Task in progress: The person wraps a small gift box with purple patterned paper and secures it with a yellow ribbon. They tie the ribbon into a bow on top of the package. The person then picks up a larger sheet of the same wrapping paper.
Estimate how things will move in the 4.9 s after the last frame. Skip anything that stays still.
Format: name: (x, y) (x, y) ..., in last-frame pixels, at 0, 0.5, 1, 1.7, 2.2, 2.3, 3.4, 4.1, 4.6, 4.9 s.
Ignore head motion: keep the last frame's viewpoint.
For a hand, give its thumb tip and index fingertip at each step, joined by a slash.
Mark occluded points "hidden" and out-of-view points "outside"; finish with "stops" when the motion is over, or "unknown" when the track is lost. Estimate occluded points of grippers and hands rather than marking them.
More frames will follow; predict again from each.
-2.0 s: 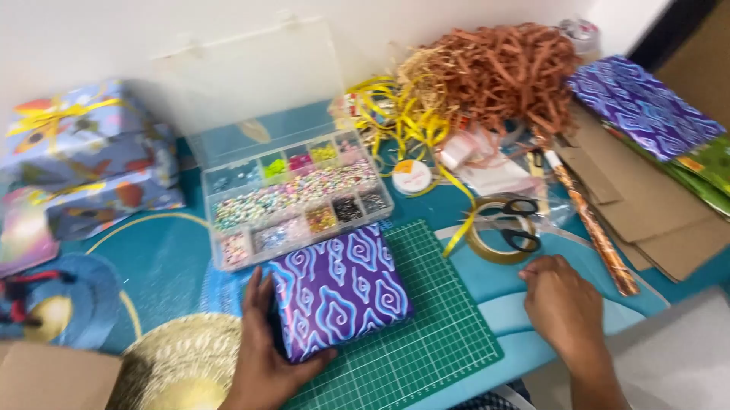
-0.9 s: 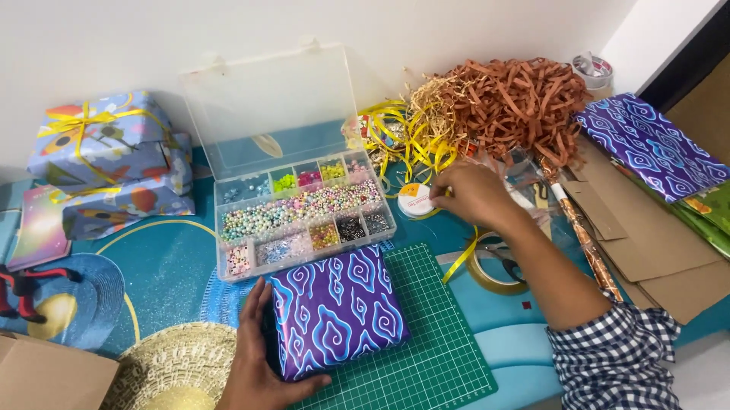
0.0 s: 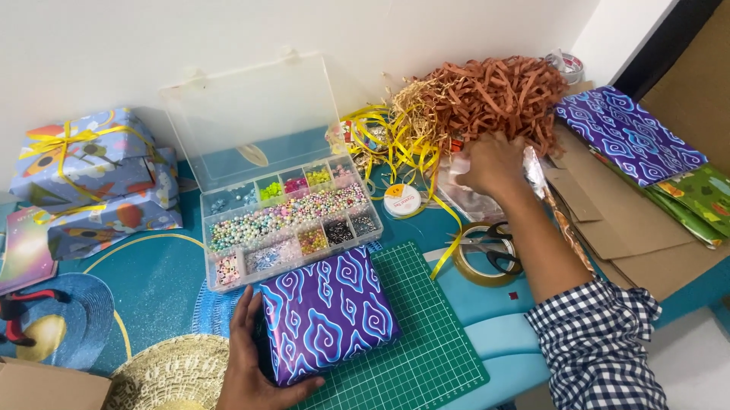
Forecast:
length of yellow ribbon: hidden (409, 151) (376, 124) (418, 69) (311, 231) (311, 227) (292, 110) (284, 222) (284, 149) (417, 172)
left hand: (321, 382)/(250, 291) (322, 382)/(254, 293) (326, 384)/(252, 291) (227, 317)/(204, 276) (281, 213)/(305, 193) (287, 217)/(307, 214) outside (251, 238)/(262, 234) (143, 215)/(140, 198) (234, 291)/(243, 281)
right hand: (454, 180)/(463, 158) (410, 154)/(406, 148) (372, 127)/(370, 130) outside (285, 238)/(290, 213) (291, 232)/(293, 204) (544, 31)/(560, 28) (289, 206)/(282, 235) (393, 114)/(401, 119) (434, 136)/(438, 111)

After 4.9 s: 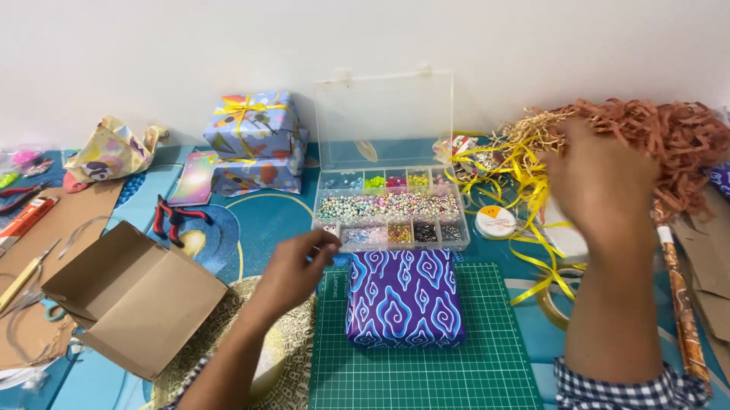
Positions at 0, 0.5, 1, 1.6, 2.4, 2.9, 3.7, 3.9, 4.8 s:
small gift box wrapped in purple patterned paper: (404, 297) (403, 298) (405, 295) (413, 302) (407, 294) (418, 292) stops
length of yellow ribbon: (519, 194) (436, 203) (436, 203) (436, 203) (436, 203) (447, 258) (434, 206) (441, 195) (415, 356)
left hand: (331, 247)/(339, 243) (347, 256)/(352, 256) (347, 258)/(334, 247) (347, 274)/(332, 243) (337, 258)/(331, 247) (432, 247)/(451, 242) (345, 204)/(338, 224) (327, 199)/(327, 217) (293, 356)/(306, 349)
right hand: (547, 160)/(559, 138) (438, 252)/(435, 246) (439, 250)/(434, 246) (442, 261)/(435, 251) (445, 254)/(437, 240) (459, 250)/(444, 233) (537, 203)/(537, 200) (570, 187)/(575, 189) (547, 363)/(532, 355)

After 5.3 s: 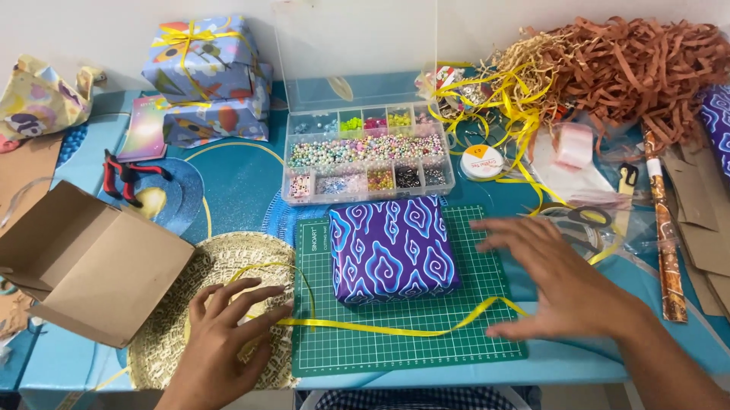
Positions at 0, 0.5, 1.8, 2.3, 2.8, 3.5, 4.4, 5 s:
small gift box wrapped in purple patterned paper: (394, 249) (390, 253) (416, 269) (400, 269) (405, 276) stops
length of yellow ribbon: (411, 331) (413, 327) (325, 292) (303, 294) (339, 170) (479, 224) (415, 249) (477, 215)
left hand: (266, 334)/(293, 310) (371, 375)/(366, 330) (262, 272)/(255, 243) (249, 244)/(253, 248) (342, 188)/(364, 189) (463, 225)/(486, 222) (357, 287)/(351, 281) (422, 237)/(418, 255)
right hand: (489, 338)/(476, 255) (434, 301)/(401, 209) (460, 322)/(434, 219) (443, 338)/(411, 236) (435, 328)/(405, 247) (401, 251)/(397, 220) (487, 230)/(472, 228) (518, 172)/(486, 194)

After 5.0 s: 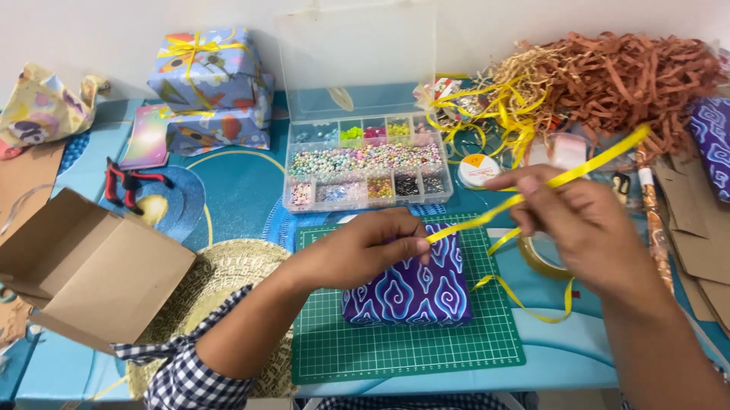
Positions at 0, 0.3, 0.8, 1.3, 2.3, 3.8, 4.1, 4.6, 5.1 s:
length of yellow ribbon: (479, 221) (412, 225) (422, 241) (436, 242) (492, 265) (547, 252) (613, 228) (487, 298) (458, 262)
left hand: (427, 242)/(422, 260) (409, 225)/(411, 252) (413, 249)/(420, 262) (410, 251)/(415, 265) (414, 261)/(420, 254) (417, 284)/(421, 285) (416, 284)/(421, 285) (417, 284)/(422, 282) (422, 282)/(424, 283)
right hand: (519, 180)/(488, 201) (484, 299)/(482, 276) (497, 293)/(495, 286) (547, 279)/(540, 278) (566, 230)/(549, 232) (679, 216)/(662, 182) outside (590, 91)/(603, 10) (496, 326)/(488, 281)

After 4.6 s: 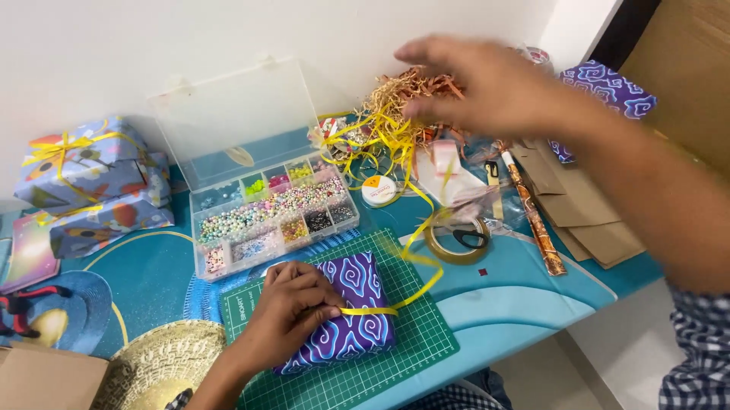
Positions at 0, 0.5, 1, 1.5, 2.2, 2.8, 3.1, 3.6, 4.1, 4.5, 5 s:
length of yellow ribbon: (405, 302) (370, 278) (381, 262) (362, 274) (353, 287) (348, 285) (356, 293) (366, 296) (357, 297) (358, 292) (342, 297)
left hand: (340, 311)/(346, 308) (342, 308)/(347, 308) (341, 309)/(347, 308) (340, 311)/(341, 307) (335, 298)/(342, 296) (336, 306)/(337, 302) (349, 318)/(346, 302) (340, 305)/(343, 302) (349, 309)/(345, 297) (344, 316)/(343, 291) (346, 327)/(340, 307)
right hand: (407, 113)/(398, 53) (421, 324)/(405, 286) (389, 281)/(402, 287) (377, 298)/(375, 305) (319, 268)/(333, 280) (291, 270)/(297, 276) (289, 285)/(288, 281) (294, 278)/(289, 268) (363, 301)/(369, 295) (353, 281)/(357, 283) (330, 277)/(316, 248)

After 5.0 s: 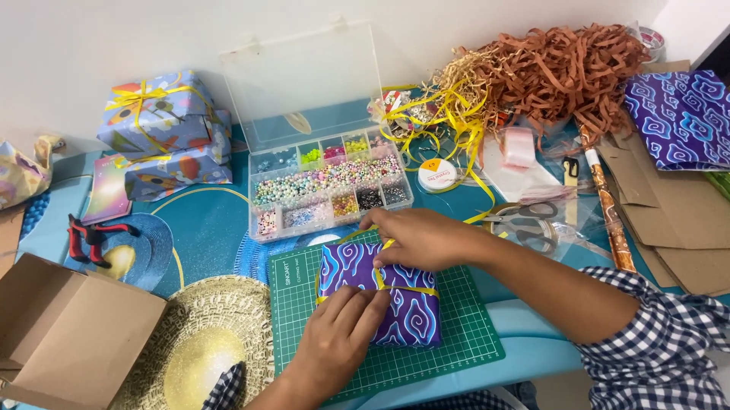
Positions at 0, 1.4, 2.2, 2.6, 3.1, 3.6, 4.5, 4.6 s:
length of yellow ribbon: (386, 285) (376, 297) stops
left hand: (386, 315)/(384, 295) (396, 389)/(384, 362) (381, 374)/(383, 362) (381, 374)/(385, 366) (385, 373)/(385, 371) (387, 364)/(379, 362) (377, 358)/(367, 351) (377, 356)/(368, 347)
right hand: (375, 262)/(364, 229) (374, 265)/(370, 247) (374, 265)/(371, 252) (374, 254)/(368, 251) (374, 255)/(370, 251) (375, 258)/(367, 244) (375, 257)/(372, 264) (375, 256)/(371, 264)

